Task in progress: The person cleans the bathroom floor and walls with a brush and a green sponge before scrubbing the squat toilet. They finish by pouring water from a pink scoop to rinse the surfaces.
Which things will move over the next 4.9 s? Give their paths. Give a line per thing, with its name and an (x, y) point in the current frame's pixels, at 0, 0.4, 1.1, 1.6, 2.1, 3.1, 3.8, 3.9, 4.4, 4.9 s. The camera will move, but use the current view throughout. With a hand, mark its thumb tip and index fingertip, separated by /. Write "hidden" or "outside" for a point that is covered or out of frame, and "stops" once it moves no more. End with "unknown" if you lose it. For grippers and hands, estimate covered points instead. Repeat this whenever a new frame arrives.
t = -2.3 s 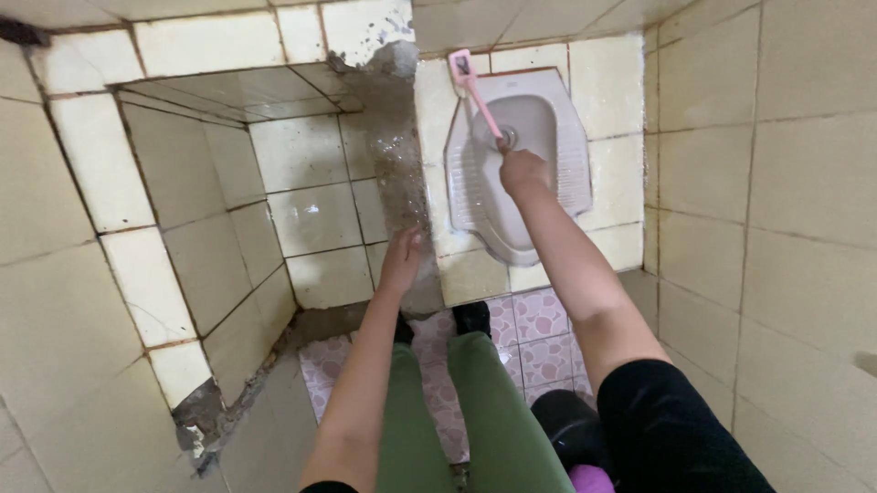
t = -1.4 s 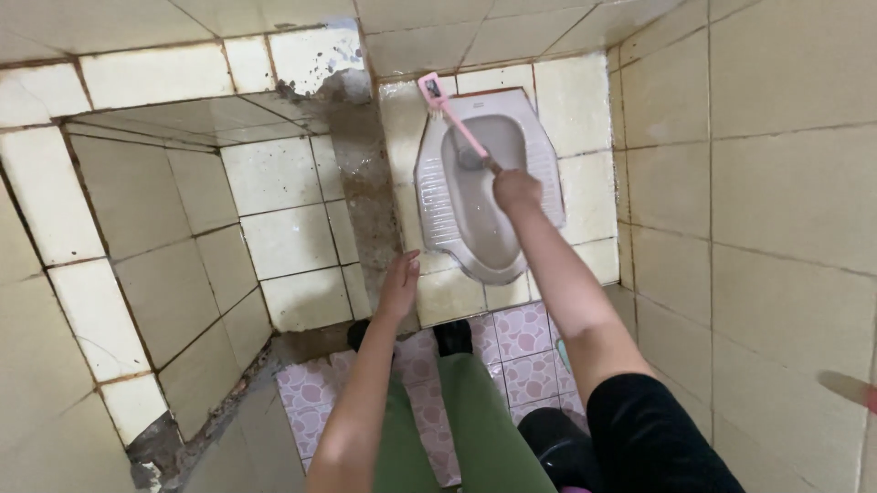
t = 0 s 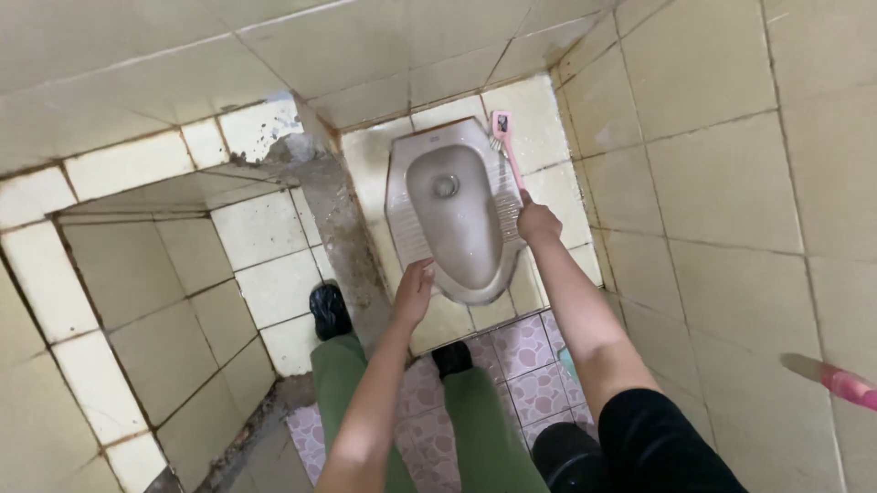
pink long-handled scrub brush: (511, 157) (466, 166) (418, 142) (489, 128) (486, 141) (438, 155) (450, 139) (481, 123) (514, 176) (413, 157)
left hand: (430, 270)/(431, 259) (403, 222)/(408, 210) (346, 156)/(354, 152) (371, 164)/(379, 153) (337, 152)/(344, 128) (310, 161)/(326, 128) (316, 168)/(323, 126) stops
right hand: (526, 210)/(525, 190) (448, 219)/(460, 199) (394, 193)/(411, 177) (466, 182)/(475, 164) (470, 193)/(478, 177) (422, 211)/(432, 193) (433, 185)/(445, 169) (460, 174)/(469, 161) (494, 223)/(503, 206) (411, 226)/(414, 199)

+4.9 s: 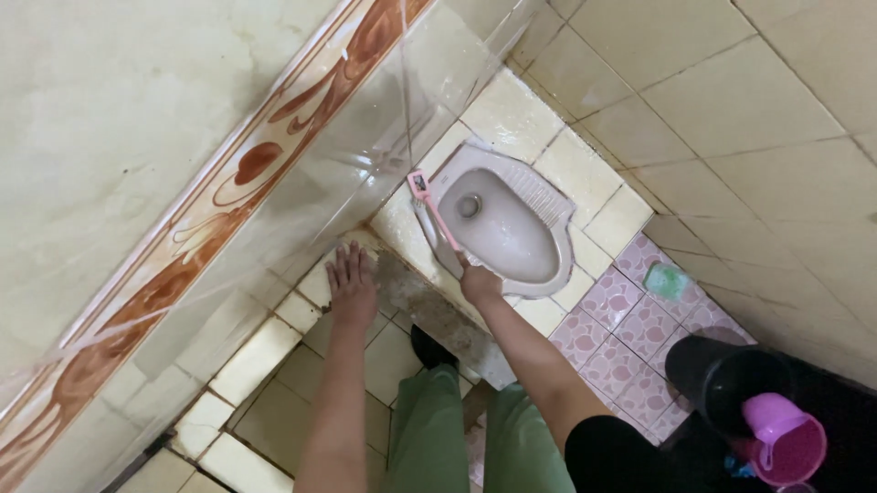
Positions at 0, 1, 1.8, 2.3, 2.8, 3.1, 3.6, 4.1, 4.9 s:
pink long-handled scrub brush: (437, 219) (459, 285) (513, 338) (520, 360) (588, 399) (609, 387) (726, 384) (838, 419) outside
left hand: (377, 283)/(361, 248) (445, 340)/(424, 316) (489, 372)/(463, 353) (506, 387)/(485, 366) (517, 386)/(496, 366) (538, 381)/(522, 359) (623, 372)/(617, 361) (685, 398)/(677, 388) (760, 402)/(751, 391)
right hand: (470, 276)/(458, 251) (509, 300)/(482, 281) (549, 334)/(520, 317) (551, 355)/(523, 333) (603, 391)/(578, 375) (599, 378)/(588, 356) (663, 384)/(653, 373) (738, 418)/(726, 408) (784, 367)/(779, 358)

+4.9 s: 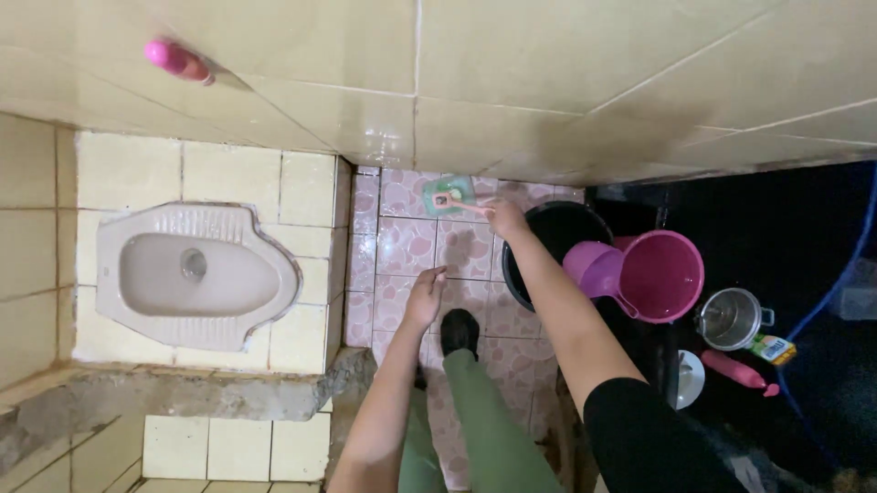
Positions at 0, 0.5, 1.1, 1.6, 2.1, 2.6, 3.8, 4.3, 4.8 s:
pink long-handled scrub brush: (463, 205) (466, 178) (466, 170) (400, 201) stops
pink plastic water scoop: (595, 270) (595, 270) (595, 270) (595, 270) (568, 277) (575, 273) (526, 350) (283, 362) (242, 460)
left hand: (440, 276)/(441, 267) (431, 273)/(433, 261) (434, 265)/(435, 257) (451, 270)/(452, 262) (507, 286)/(507, 278) (527, 287)/(526, 280) (419, 326)/(417, 307) (174, 363)/(213, 334) (91, 448)/(116, 415)
right hand: (484, 209)/(481, 202) (482, 173)/(489, 163) (491, 166)/(499, 147) (521, 208)/(535, 191) (587, 288)/(606, 277) (587, 312)/(596, 300) (531, 394)/(527, 406) (373, 399)/(378, 393) (311, 487)/(308, 460)

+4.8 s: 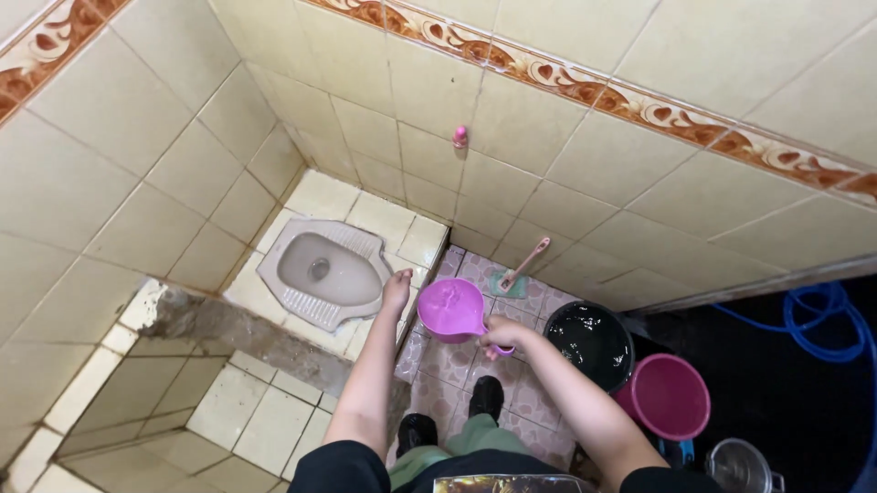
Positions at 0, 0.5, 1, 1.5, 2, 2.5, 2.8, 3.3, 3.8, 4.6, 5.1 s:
pink plastic water scoop: (452, 311) (454, 298) (490, 256) (556, 139) (509, 124) (419, 103) (396, 90) (368, 124) (359, 65) (340, 6) (305, 92)
left hand: (410, 264)/(414, 263) (449, 283)/(452, 286) (491, 243)/(494, 252) outside (452, 92)/(451, 108) (361, 97)/(376, 97) (347, 123)/(355, 121) (294, 130)/(305, 126) (293, 129)/(311, 128) (270, 108)/(282, 105) (258, 115)/(269, 121)
right hand: (477, 342)/(474, 335) (482, 341)/(477, 329) (523, 295)/(518, 290) (647, 158)/(633, 166) (565, 159)/(555, 155) (490, 116)/(473, 115) (469, 105)/(452, 104) (425, 120)/(415, 119) (414, 82)/(414, 93) (398, 37)/(397, 41) (371, 83)/(367, 82)

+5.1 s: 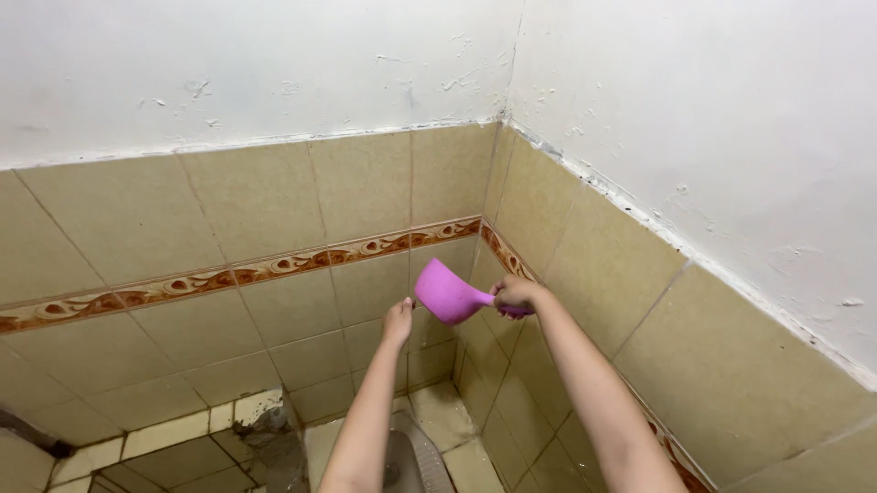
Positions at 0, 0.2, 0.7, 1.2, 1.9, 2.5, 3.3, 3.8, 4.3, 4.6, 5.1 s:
pink long-handled scrub brush: outside outside outside outside outside outside outside outside outside outside (495, 472)
pink plastic water scoop: (448, 293) (480, 244) (463, 325) outside outside outside outside stops
left hand: (409, 293)/(414, 299) (405, 290)/(410, 294) (411, 309)/(417, 308) (523, 378)/(526, 382) outside outside outside outside outside outside outside
right hand: (493, 304)/(491, 302) (507, 272)/(503, 271) (506, 343)/(499, 340) outside outside outside outside outside outside outside outside

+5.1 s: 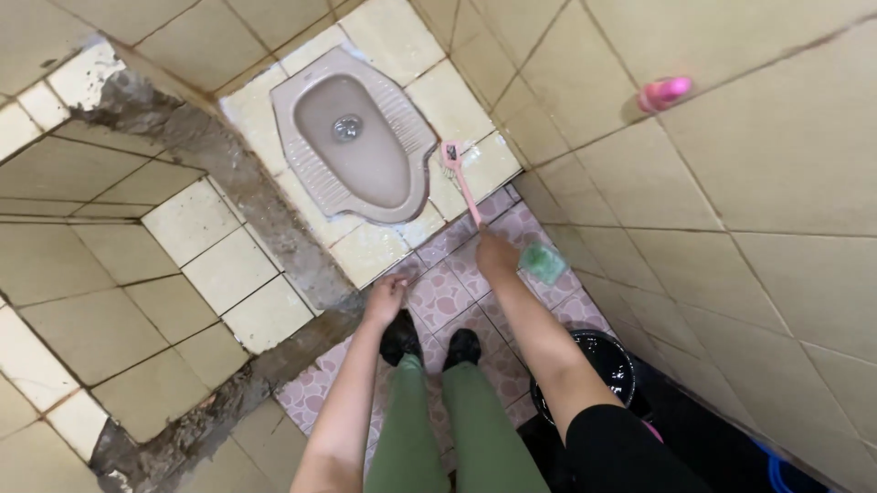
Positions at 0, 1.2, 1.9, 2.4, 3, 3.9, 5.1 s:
pink long-handled scrub brush: (465, 190) (451, 149) (432, 130) (438, 161) (428, 185) (257, 184) (67, 97)
left hand: (404, 283)/(403, 278) (408, 230)/(409, 222) (398, 232)/(398, 227) (384, 239)/(384, 236) (365, 250)/(365, 243) (249, 296)/(246, 287) (52, 235)/(49, 228)
right hand: (483, 243)/(481, 225) (480, 196)/(476, 182) (465, 173)/(461, 157) (474, 209)/(468, 193) (461, 238)/(458, 217) (326, 214)/(318, 198) (98, 73)/(101, 75)

